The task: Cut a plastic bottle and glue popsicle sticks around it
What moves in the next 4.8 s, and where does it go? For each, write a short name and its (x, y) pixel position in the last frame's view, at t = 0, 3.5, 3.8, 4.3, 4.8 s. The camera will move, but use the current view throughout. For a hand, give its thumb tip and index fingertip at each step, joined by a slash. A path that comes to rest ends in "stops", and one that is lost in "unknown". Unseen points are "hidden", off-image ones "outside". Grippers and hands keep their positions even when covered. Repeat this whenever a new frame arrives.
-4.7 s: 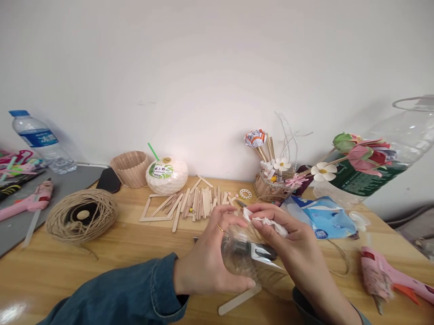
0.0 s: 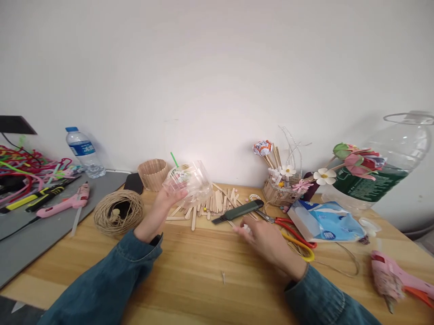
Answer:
clear cut plastic bottle bottom: (190, 183) (280, 252) (280, 252) (285, 252) (273, 237)
cut bottle top with green and white label: hidden hidden outside (413, 192) (403, 189)
left hand: (189, 187)/(185, 174) (275, 251)/(262, 223) (279, 253)/(265, 224) (278, 250)/(268, 222) (272, 243)/(257, 216)
right hand: (237, 225)/(245, 230) outside outside (393, 192)/(391, 188) (399, 213)/(395, 206)

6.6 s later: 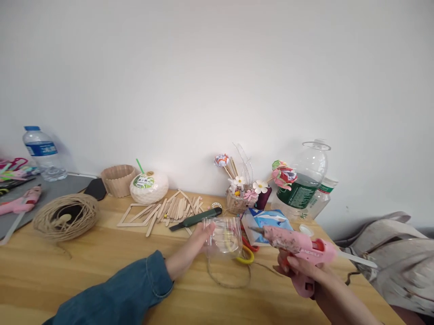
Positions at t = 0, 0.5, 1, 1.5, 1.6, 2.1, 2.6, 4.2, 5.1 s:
clear cut plastic bottle bottom: (223, 238) (222, 239) (220, 233) (222, 249) (223, 255) (224, 251) (196, 255) (200, 250) (200, 250)
pink glue gun with orange trigger: (300, 248) (285, 248) (282, 237) (273, 235) (274, 234) (271, 240) (270, 240) (269, 242) (280, 227)
left hand: (213, 223)/(217, 225) (215, 226)/(214, 228) (217, 248)/(208, 218) (214, 279)/(213, 235) (210, 285)/(216, 244) (217, 280)/(223, 237) (182, 279)/(198, 232) (188, 203)/(188, 207) (228, 222)/(227, 224)
right hand: (287, 253)/(287, 264) (269, 254)/(262, 250) (281, 235)/(274, 253) (269, 236)/(264, 246) (267, 240)/(264, 247) (261, 245)/(261, 256) (260, 243)/(259, 255) (259, 245)/(258, 254) (262, 229)/(254, 216)

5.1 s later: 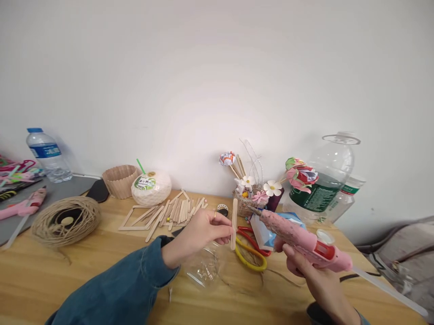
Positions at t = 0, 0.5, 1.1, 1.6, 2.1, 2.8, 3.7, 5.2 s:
pink glue gun with orange trigger: (302, 241) (298, 273) (296, 293) (317, 308) (312, 316) stops
scissors with red and yellow handles: (249, 247) (249, 247) (249, 247) (249, 247) (249, 247) (236, 238) (288, 276) (227, 262)
wooden popsicle stick: (234, 224) (241, 239) (219, 207) (215, 210) (219, 212) (202, 203) (205, 213) (234, 225)
left hand: (236, 232)/(235, 233) (243, 247)/(241, 248) (222, 215)/(218, 214) (227, 219)/(225, 217) (229, 220)/(226, 222) (212, 209)/(213, 213) (215, 215)/(227, 217) (220, 247)/(234, 235)

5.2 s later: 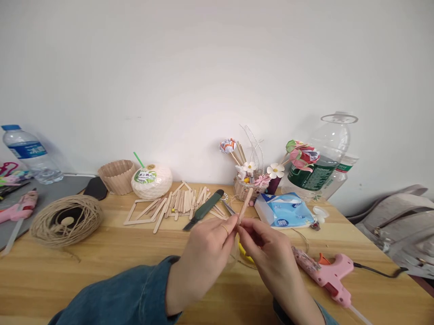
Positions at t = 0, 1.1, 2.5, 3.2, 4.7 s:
wooden popsicle stick: (244, 208) (243, 215) (259, 213) (279, 226) (240, 272)
left hand: (233, 229)/(245, 217) (232, 234)/(245, 218) (236, 229)/(244, 236) (224, 219)/(232, 219) (233, 233)/(221, 250)
right hand: (239, 227)/(230, 226) (237, 225)/(239, 240) (242, 227)/(250, 248) (267, 232)/(284, 267) (226, 246)/(237, 260)

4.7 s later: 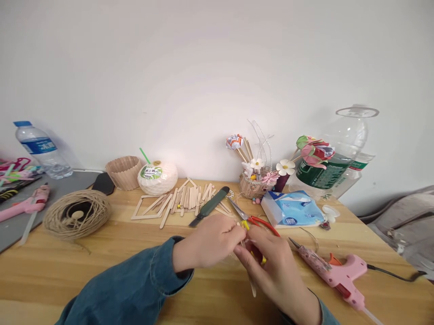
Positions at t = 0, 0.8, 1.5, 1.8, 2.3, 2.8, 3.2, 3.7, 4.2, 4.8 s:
wooden popsicle stick: (250, 271) (227, 224) (238, 224) (244, 223) (232, 210) (236, 214) (241, 222) (221, 194) (226, 201) (268, 244)
left hand: (242, 230)/(229, 248) (228, 196)/(215, 215) (246, 206)/(237, 230) (252, 214)/(241, 230) (238, 200)/(229, 212) (242, 206)/(234, 220) (247, 210)/(238, 225) (225, 186)/(223, 195) (231, 192)/(223, 190) (257, 258)/(258, 248)

